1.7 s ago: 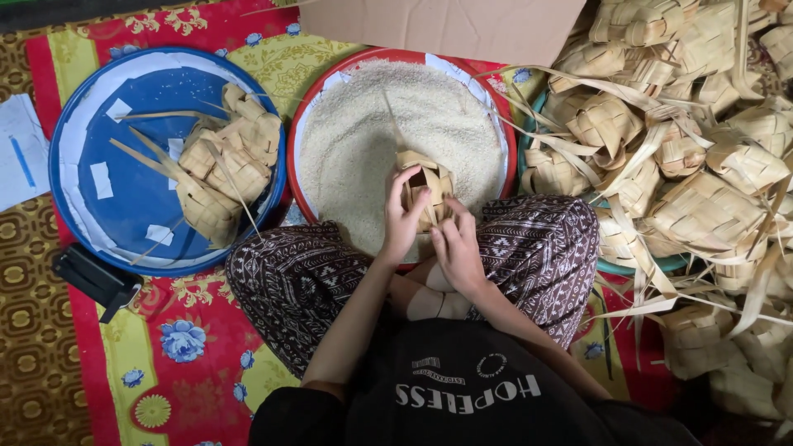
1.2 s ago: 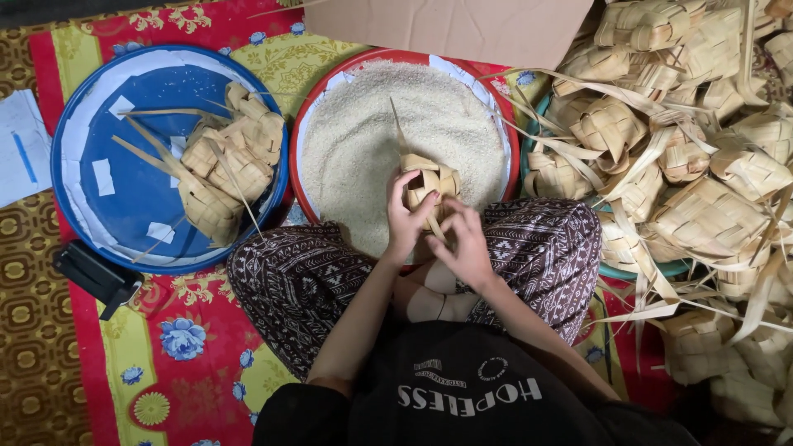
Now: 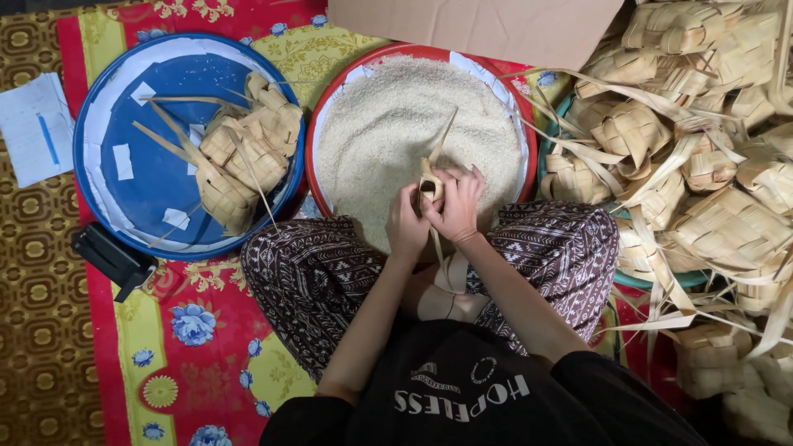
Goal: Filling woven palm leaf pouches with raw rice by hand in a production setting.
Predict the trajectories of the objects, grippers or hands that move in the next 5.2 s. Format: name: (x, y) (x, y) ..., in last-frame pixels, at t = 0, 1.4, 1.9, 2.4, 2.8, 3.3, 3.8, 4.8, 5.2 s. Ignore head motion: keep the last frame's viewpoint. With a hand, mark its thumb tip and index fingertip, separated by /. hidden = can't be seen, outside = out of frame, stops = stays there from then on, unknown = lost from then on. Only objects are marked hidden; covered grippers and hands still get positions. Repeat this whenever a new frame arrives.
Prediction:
woven palm leaf pouch: (439, 190) (442, 191) (450, 170) (454, 178) (453, 177) (452, 174) stops
left hand: (442, 201)/(416, 186) (443, 226)/(414, 189) (425, 200)/(405, 163) (435, 170)/(440, 169) (431, 168)/(434, 161) (428, 166)/(431, 162) (430, 170)/(431, 164) (381, 155)/(394, 144) (370, 142)/(392, 142)

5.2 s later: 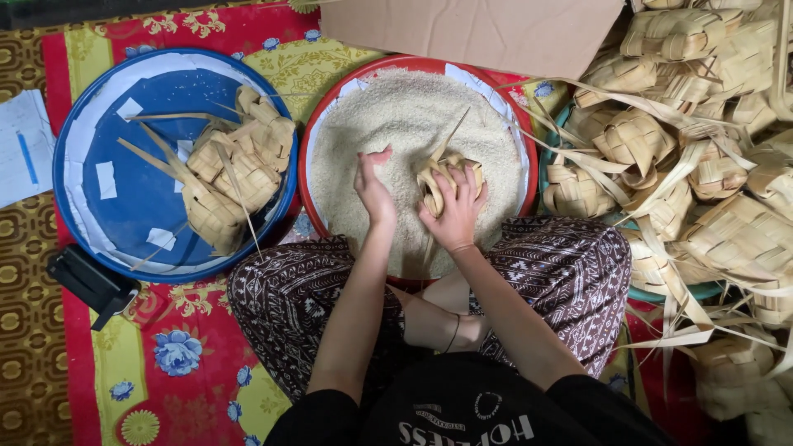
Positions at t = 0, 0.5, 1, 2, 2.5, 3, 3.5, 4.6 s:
left hand: (364, 155)/(387, 155) (404, 151)/(421, 148) (385, 168)/(397, 157) (390, 170)/(398, 160) (419, 148)/(442, 149) (385, 166)/(400, 159) (413, 149)/(434, 152) (413, 148)/(435, 152)

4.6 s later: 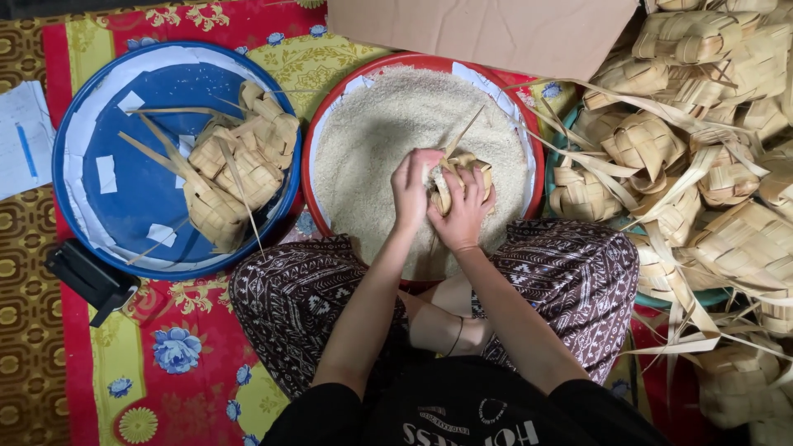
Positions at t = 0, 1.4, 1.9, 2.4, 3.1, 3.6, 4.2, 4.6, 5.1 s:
left hand: (417, 148)/(440, 152) (381, 165)/(397, 160) (426, 157)/(453, 156) (389, 161)/(403, 153) (463, 171)/(472, 163) (400, 164)/(413, 157) (446, 163)/(459, 164) (404, 160)/(411, 157) (397, 148)/(424, 156)

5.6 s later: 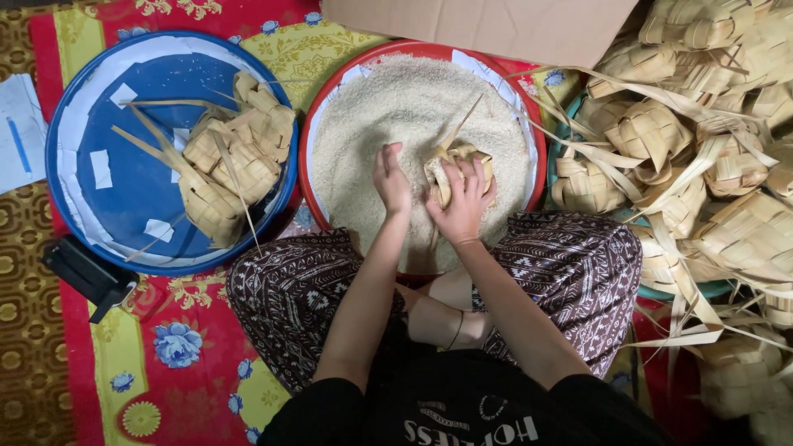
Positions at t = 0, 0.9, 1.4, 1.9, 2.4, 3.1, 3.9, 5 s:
left hand: (389, 149)/(403, 147) (429, 147)/(444, 154) (389, 163)/(402, 156) (447, 158)/(460, 162) (412, 151)/(417, 151) (423, 142)/(440, 142) (387, 149)/(405, 139) (390, 146)/(414, 149)

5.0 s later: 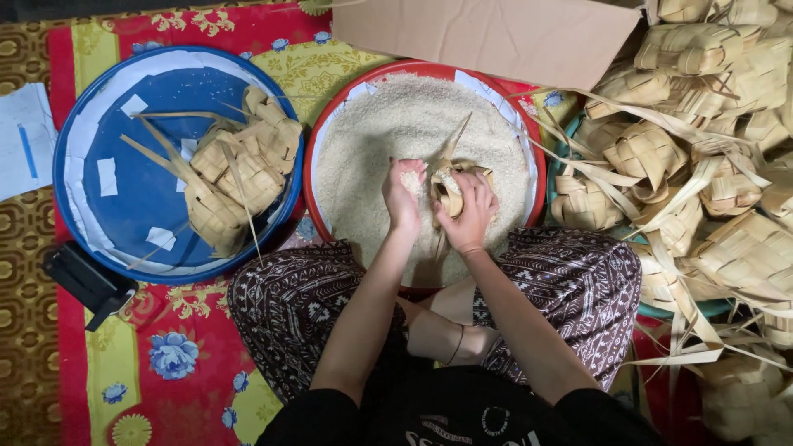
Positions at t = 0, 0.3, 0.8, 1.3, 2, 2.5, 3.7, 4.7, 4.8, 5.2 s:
left hand: (390, 160)/(414, 163) (457, 176)/(474, 173) (396, 170)/(409, 163) (417, 159)/(437, 154) (397, 163)/(406, 157) (439, 158)/(458, 152) (448, 164)/(466, 161) (405, 155)/(425, 160) (426, 161)/(442, 166) (412, 157)/(419, 160)

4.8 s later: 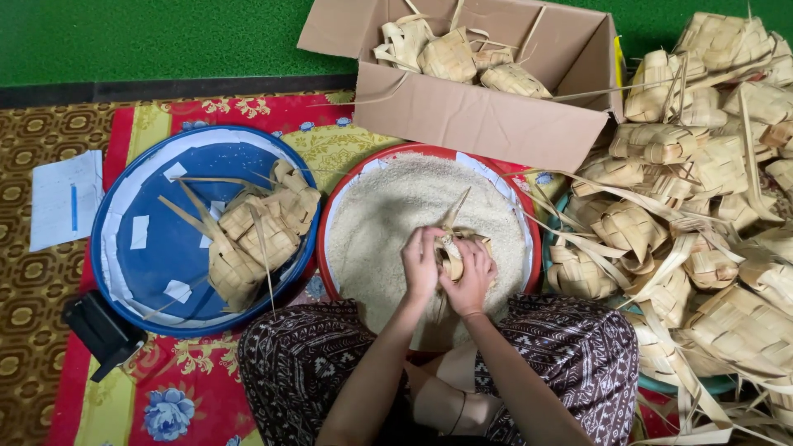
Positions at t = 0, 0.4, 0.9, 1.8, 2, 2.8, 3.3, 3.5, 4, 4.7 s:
left hand: (430, 229)/(445, 234) (418, 225)/(425, 228) (390, 228)/(406, 226) (403, 236)/(411, 232) (402, 231)/(408, 230) (422, 241)/(421, 238) (408, 219)/(422, 218) (432, 224)/(443, 226) (380, 241)/(387, 238) (411, 216)/(411, 216)

